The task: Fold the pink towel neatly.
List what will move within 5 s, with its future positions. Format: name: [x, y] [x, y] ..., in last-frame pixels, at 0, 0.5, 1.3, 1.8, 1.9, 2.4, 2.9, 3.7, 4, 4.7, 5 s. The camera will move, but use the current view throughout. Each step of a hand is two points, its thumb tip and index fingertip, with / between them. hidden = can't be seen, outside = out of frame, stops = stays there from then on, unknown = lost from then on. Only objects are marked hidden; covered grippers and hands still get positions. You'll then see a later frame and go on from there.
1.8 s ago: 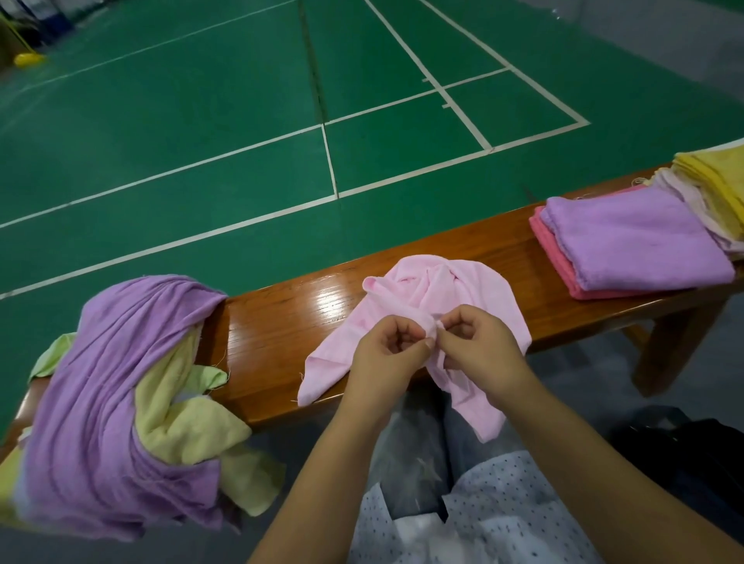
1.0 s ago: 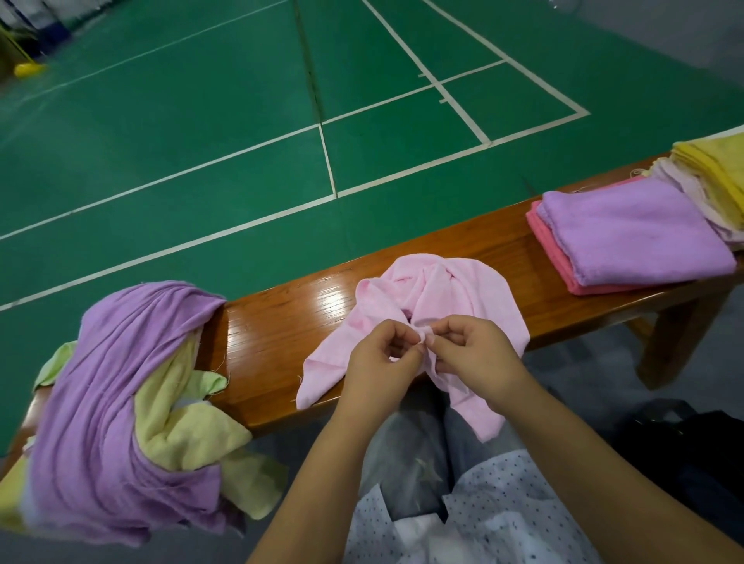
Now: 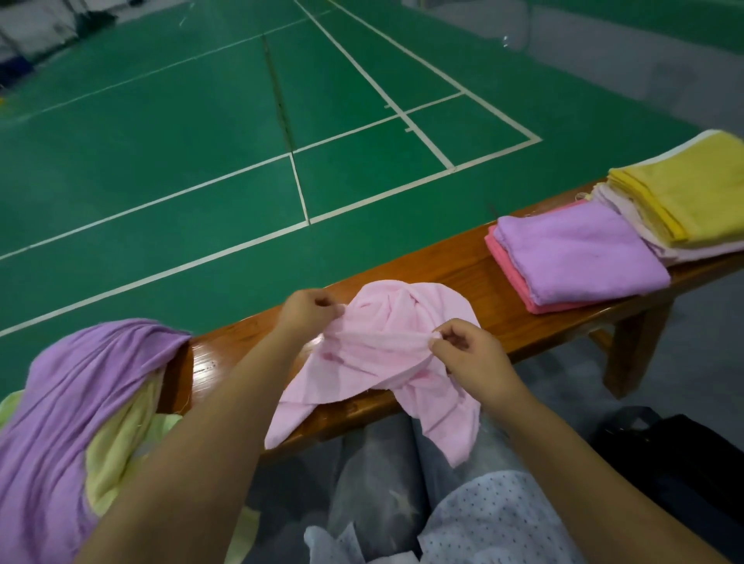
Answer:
light pink towel: [389, 349] [369, 349] [369, 353] [327, 267] [298, 235] [336, 331] [348, 341] [326, 295] [272, 208] [285, 230] [234, 223]
left hand: [337, 307]/[340, 310] [247, 388]/[245, 391] [265, 353]/[260, 354] [111, 209]/[116, 204] [70, 172]/[72, 169] [248, 403]/[244, 391] [263, 451]/[270, 432] [190, 312]/[183, 322] [53, 161]/[48, 149] [39, 167]/[3, 172] outside
right hand: [430, 336]/[430, 343] [390, 362]/[393, 372] [424, 341]/[414, 337] [424, 88]/[412, 84] [425, 25]/[412, 24] [456, 298]/[446, 288] [457, 346]/[450, 342] [455, 234]/[445, 219] [438, 32]/[418, 34] [446, 27]/[424, 27] outside

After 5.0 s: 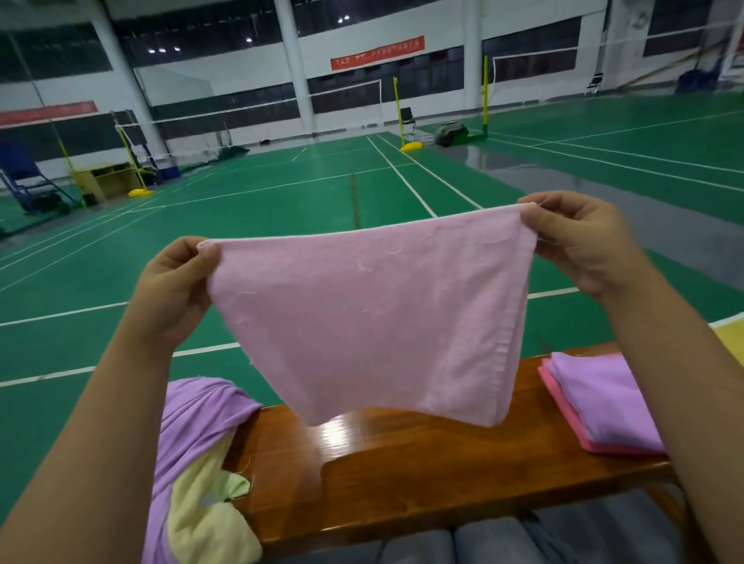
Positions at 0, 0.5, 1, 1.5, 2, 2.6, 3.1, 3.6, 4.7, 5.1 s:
light pink towel: [378, 320] [409, 392] [396, 434] [390, 434] [394, 435] [398, 433] [403, 433] [408, 369] [402, 351] [410, 415]
left hand: [218, 251]/[222, 256] [361, 351]/[358, 361] [401, 399]/[410, 405] [399, 406]/[410, 396] [390, 438]/[395, 431] [384, 450]/[376, 431] [369, 444]/[376, 431] [320, 303]/[321, 301] [330, 270]/[334, 269] [366, 444]/[355, 428]
right hand: [525, 209]/[517, 207] [429, 317]/[431, 314] [410, 396]/[403, 385] [409, 400]/[404, 382] [428, 402]/[416, 391] [434, 401]/[424, 384] [441, 399]/[431, 382] [447, 276]/[440, 269] [442, 245]/[434, 240] [473, 395]/[460, 383]

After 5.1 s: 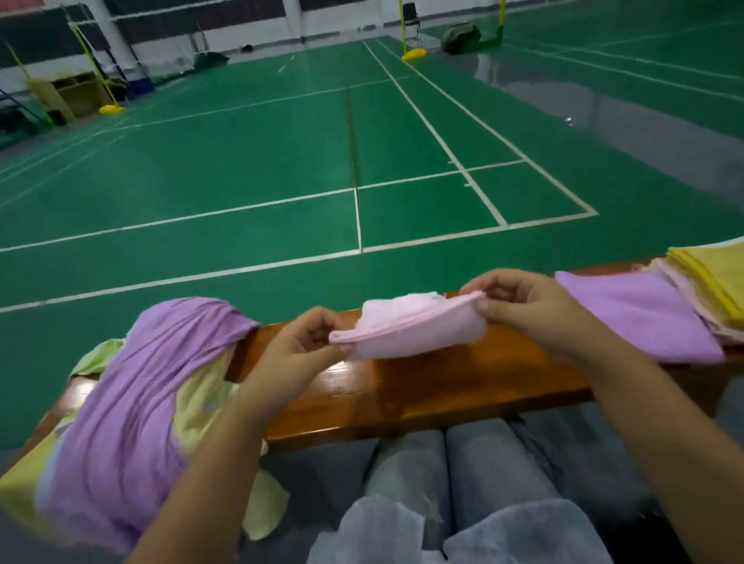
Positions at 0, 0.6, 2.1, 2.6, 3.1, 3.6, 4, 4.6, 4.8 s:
light pink towel: [409, 327] [413, 364] [411, 358] [411, 371] [413, 374] [470, 351] [613, 278] [634, 302] [619, 298]
left hand: [363, 354]/[352, 339] [366, 361]/[365, 361] [368, 402]/[362, 407] [362, 369]/[350, 380] [387, 368]/[375, 377] [428, 344]/[424, 340] [551, 280]/[554, 270] [596, 320]/[569, 301] [558, 318]/[538, 304]
right hand: [475, 308]/[463, 295] [465, 345]/[456, 338] [466, 385]/[472, 389] [461, 381]/[471, 378] [441, 365]/[459, 370] [506, 324]/[501, 317] [658, 261]/[652, 255] [676, 304]/[684, 285] [608, 295]/[607, 279]

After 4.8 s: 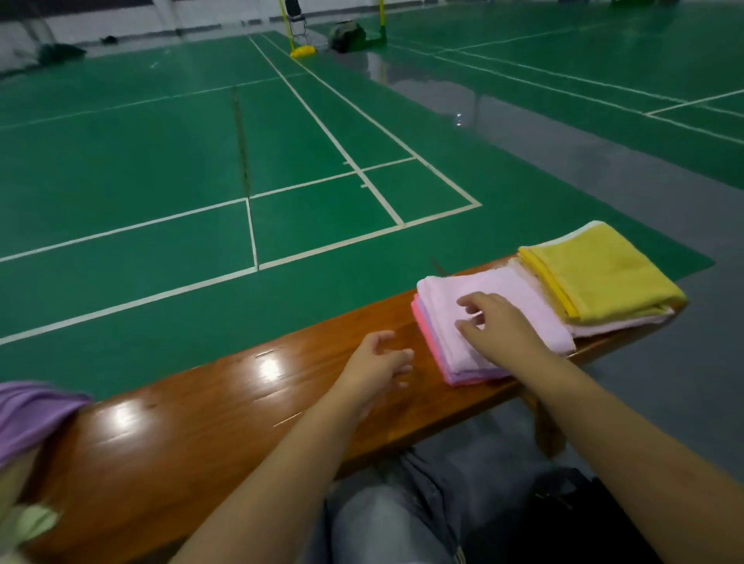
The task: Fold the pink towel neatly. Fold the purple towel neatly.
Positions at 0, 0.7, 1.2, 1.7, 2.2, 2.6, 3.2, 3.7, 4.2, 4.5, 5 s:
purple towel: [29, 419] [29, 419] [29, 419] outside outside [59, 484] [262, 391] [286, 410] [274, 412] [285, 399] [262, 409]
left hand: [413, 351]/[396, 334] outside outside outside outside outside [87, 334]/[78, 353] [167, 447]/[151, 437] [175, 505]/[165, 515] [91, 477]/[89, 491] [129, 483]/[105, 475]
right hand: [457, 317]/[457, 298] [120, 547]/[116, 516] [82, 559]/[76, 529] [50, 543]/[52, 515] [61, 518]/[62, 489] [83, 392]/[84, 352] [213, 300]/[226, 309] [295, 387]/[299, 370] [328, 388]/[326, 387] [292, 320]/[288, 336] [269, 412]/[287, 393]

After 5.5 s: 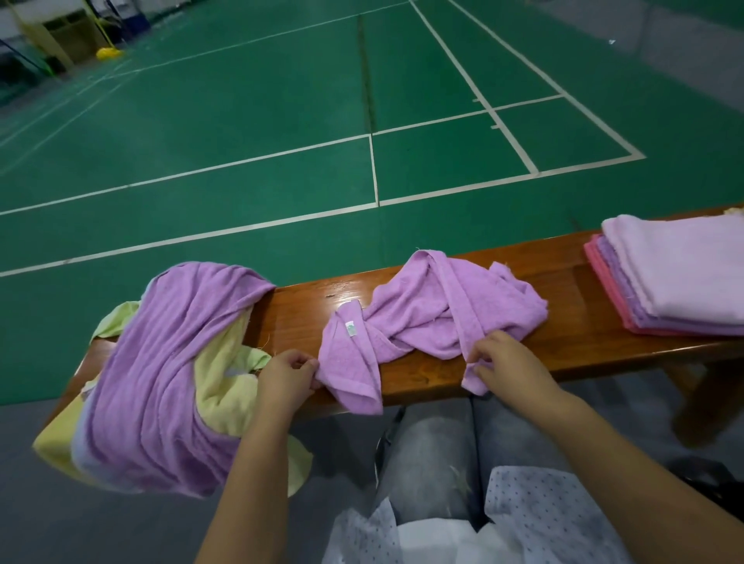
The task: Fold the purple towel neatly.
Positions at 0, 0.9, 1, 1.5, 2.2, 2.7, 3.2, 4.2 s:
purple towel: [424, 316] [396, 310] [380, 296] [409, 302] [428, 306] [422, 312] [425, 311] [438, 316]
left hand: [311, 359]/[315, 364] [236, 269]/[230, 269] [206, 230]/[200, 230] [355, 262]/[352, 267] [432, 338]/[438, 314] [380, 253]/[370, 247] [379, 253]/[376, 255] [313, 357]/[333, 348]
right hand: [474, 363]/[467, 360] [496, 266]/[494, 267] [516, 204]/[509, 206] [467, 220]/[456, 220] [426, 312]/[424, 284] [472, 308]/[466, 297] [483, 306]/[477, 297] [528, 300]/[516, 302]

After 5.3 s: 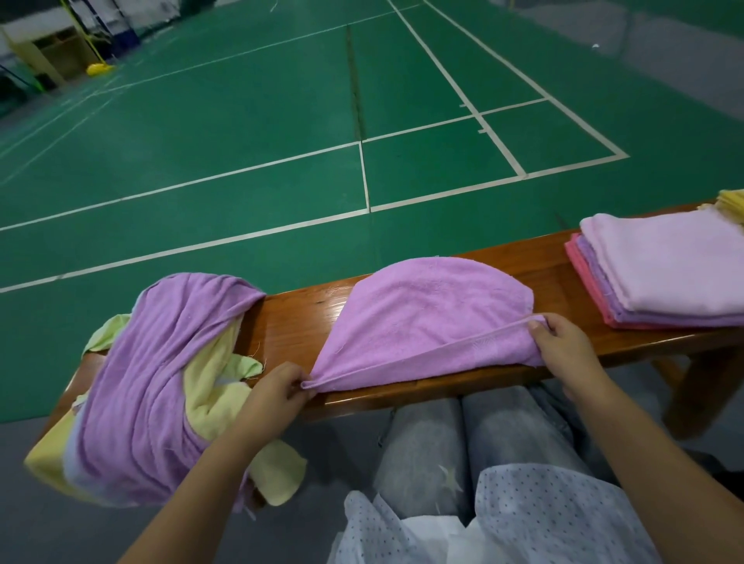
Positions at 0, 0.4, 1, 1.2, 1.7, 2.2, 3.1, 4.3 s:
purple towel: [432, 326] [418, 288] [398, 200] [422, 194] [390, 209] [389, 207] [416, 325] [398, 327]
left hand: [311, 391]/[310, 389] [275, 292]/[271, 289] [188, 114]/[189, 100] [214, 142]/[226, 132] [155, 89]/[170, 95] [147, 105]/[176, 123] [403, 279]/[418, 276] [427, 350]/[432, 292]
right hand: [534, 318]/[524, 317] [532, 214]/[524, 212] outside outside outside outside [412, 270]/[398, 263] [440, 297]/[428, 277]

